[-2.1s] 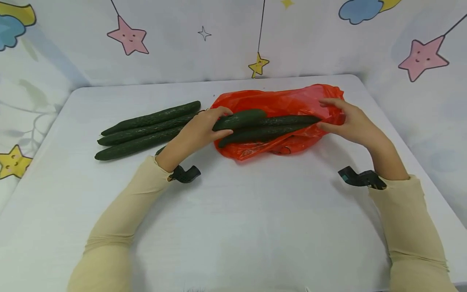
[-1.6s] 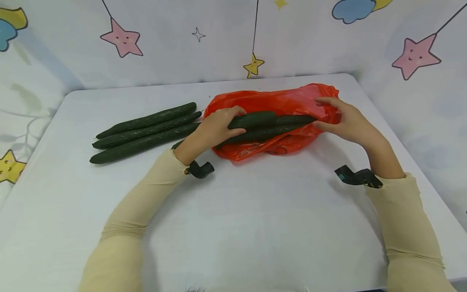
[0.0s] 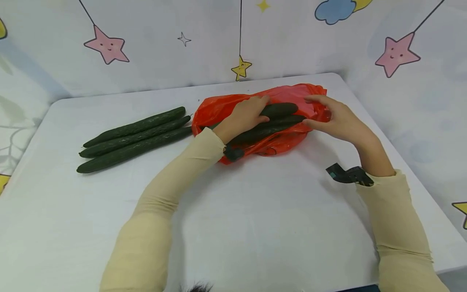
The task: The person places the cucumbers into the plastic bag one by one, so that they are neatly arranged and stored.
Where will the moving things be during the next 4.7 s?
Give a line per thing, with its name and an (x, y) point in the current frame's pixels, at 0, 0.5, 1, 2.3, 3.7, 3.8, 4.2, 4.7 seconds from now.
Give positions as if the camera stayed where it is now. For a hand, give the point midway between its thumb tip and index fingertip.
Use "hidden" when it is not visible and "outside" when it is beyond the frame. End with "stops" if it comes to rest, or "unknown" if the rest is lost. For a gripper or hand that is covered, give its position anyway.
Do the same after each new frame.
dark green cucumber: (252, 113) (258, 112) (265, 111) (265, 110) (262, 111) stops
left hand: (272, 113) (279, 110) (287, 111) (276, 110) (244, 124) (243, 125) (237, 130) (226, 132)

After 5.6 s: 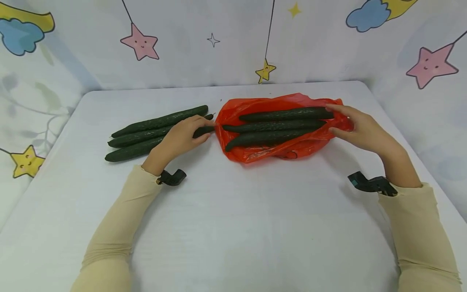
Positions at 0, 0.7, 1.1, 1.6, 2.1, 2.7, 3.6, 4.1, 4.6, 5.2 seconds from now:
thick dark green cucumber: (158, 144) (158, 144) (159, 143) (159, 144) (160, 145) (159, 143) (167, 139) (182, 136) (200, 129) (220, 128)
left hand: (212, 130) (189, 136) (187, 138) (187, 139) (185, 140) (183, 137) (191, 133) (204, 134) (221, 129) (242, 128)

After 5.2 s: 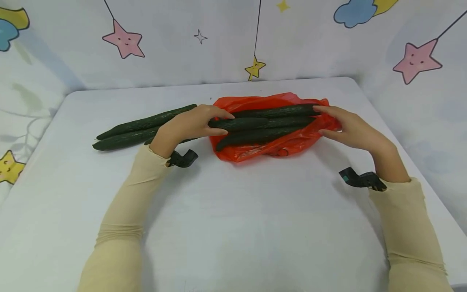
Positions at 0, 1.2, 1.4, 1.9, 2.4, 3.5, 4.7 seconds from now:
thick dark green cucumber: (209, 127) (252, 126) (256, 125) (266, 124) stops
left hand: (231, 127) (269, 124) (276, 123) (290, 121) (300, 120) (288, 121) (263, 123)

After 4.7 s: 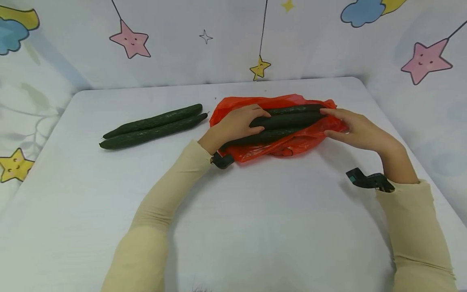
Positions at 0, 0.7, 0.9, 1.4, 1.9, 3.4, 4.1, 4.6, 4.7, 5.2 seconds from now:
left hand: (268, 124) (252, 128) (247, 129) (233, 130) (218, 129) (182, 126) (181, 129) (180, 130) (180, 130) (182, 125)

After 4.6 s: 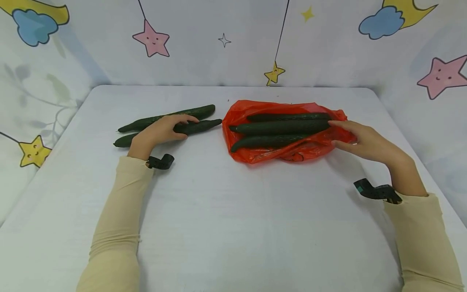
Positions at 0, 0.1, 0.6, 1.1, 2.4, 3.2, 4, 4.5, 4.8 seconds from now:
slender dark green cucumber: (169, 132) (169, 132) (171, 130) (174, 129) (196, 126) (228, 120) (254, 117) (270, 117) (278, 116)
left hand: (193, 129) (194, 129) (195, 124) (202, 122) (226, 122) (259, 117) (285, 117) (298, 115) (306, 114)
right hand: (334, 135) (333, 135) (333, 134) (333, 134) (336, 133) (337, 131) (340, 130) stops

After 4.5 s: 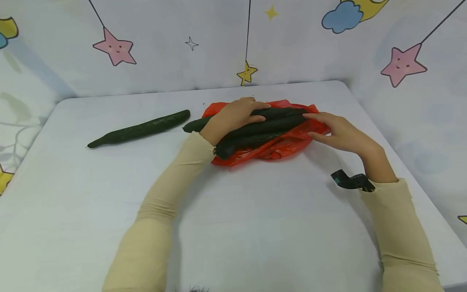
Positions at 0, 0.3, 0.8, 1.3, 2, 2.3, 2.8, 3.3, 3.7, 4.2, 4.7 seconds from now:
slender dark green cucumber: (242, 118) (250, 116) (255, 115) (264, 114) stops
left hand: (269, 114) (277, 112) (285, 112) (295, 111) (291, 112) (289, 112) (283, 116) (276, 122) (268, 125) (258, 127) (241, 128)

